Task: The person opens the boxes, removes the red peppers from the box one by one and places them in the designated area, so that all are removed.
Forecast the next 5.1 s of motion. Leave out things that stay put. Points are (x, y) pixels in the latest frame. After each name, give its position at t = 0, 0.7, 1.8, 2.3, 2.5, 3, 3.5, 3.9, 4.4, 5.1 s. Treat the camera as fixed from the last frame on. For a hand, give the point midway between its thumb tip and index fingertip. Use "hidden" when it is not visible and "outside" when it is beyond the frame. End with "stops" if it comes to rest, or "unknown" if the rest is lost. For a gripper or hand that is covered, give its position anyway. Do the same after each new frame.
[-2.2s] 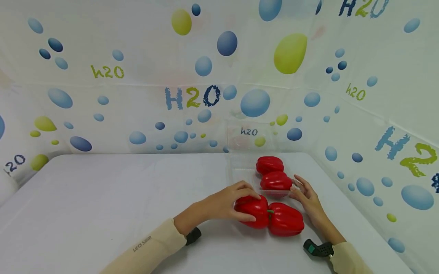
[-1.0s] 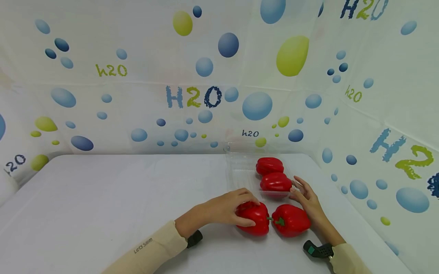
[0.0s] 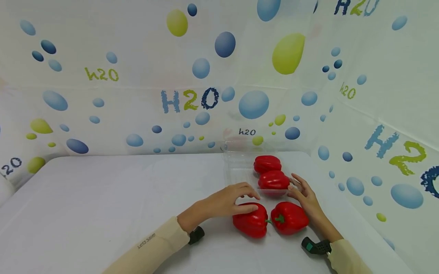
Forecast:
left hand: (252, 205) (254, 193) (260, 185) (261, 182) (262, 181) (266, 181) (266, 180) (266, 179) stops

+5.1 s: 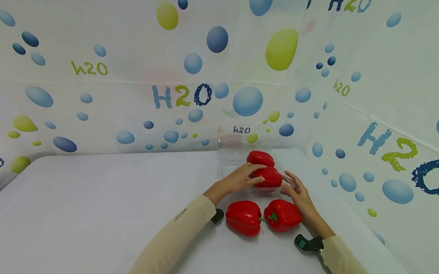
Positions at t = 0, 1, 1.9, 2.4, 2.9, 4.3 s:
red bell pepper: (266, 177) (265, 174) (259, 173) (255, 173) (252, 175) (241, 178)
left hand: (260, 174) (257, 170) (248, 168) (243, 168) (239, 170) (227, 175)

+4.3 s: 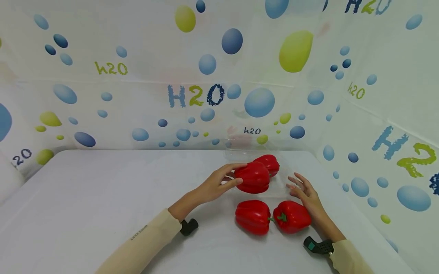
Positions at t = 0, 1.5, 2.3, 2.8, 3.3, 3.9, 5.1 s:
red bell pepper: (252, 177) (229, 162) (219, 157) (212, 157) (209, 159) (208, 166) (206, 168)
left hand: (238, 174) (216, 160) (206, 156) (200, 155) (197, 156) (197, 162) (198, 163)

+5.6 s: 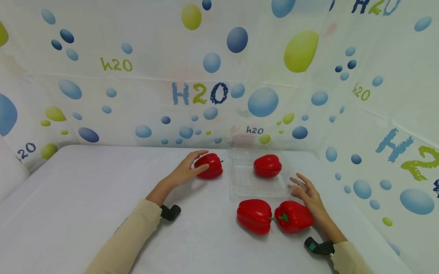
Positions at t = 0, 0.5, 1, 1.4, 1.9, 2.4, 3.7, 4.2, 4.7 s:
left hand: (203, 159) (206, 159) (213, 161) (216, 163) (224, 164) (232, 166) (247, 166) (251, 163) (252, 161)

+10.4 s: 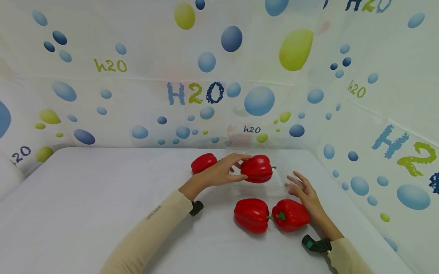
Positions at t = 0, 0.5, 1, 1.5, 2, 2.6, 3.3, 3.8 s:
red bell pepper: (257, 169) (254, 170) (251, 172) (243, 171) (237, 172) (231, 174) (223, 175) (216, 177)
left hand: (244, 168) (240, 170) (236, 172) (229, 171) (223, 173) (217, 175) (209, 177) (202, 179)

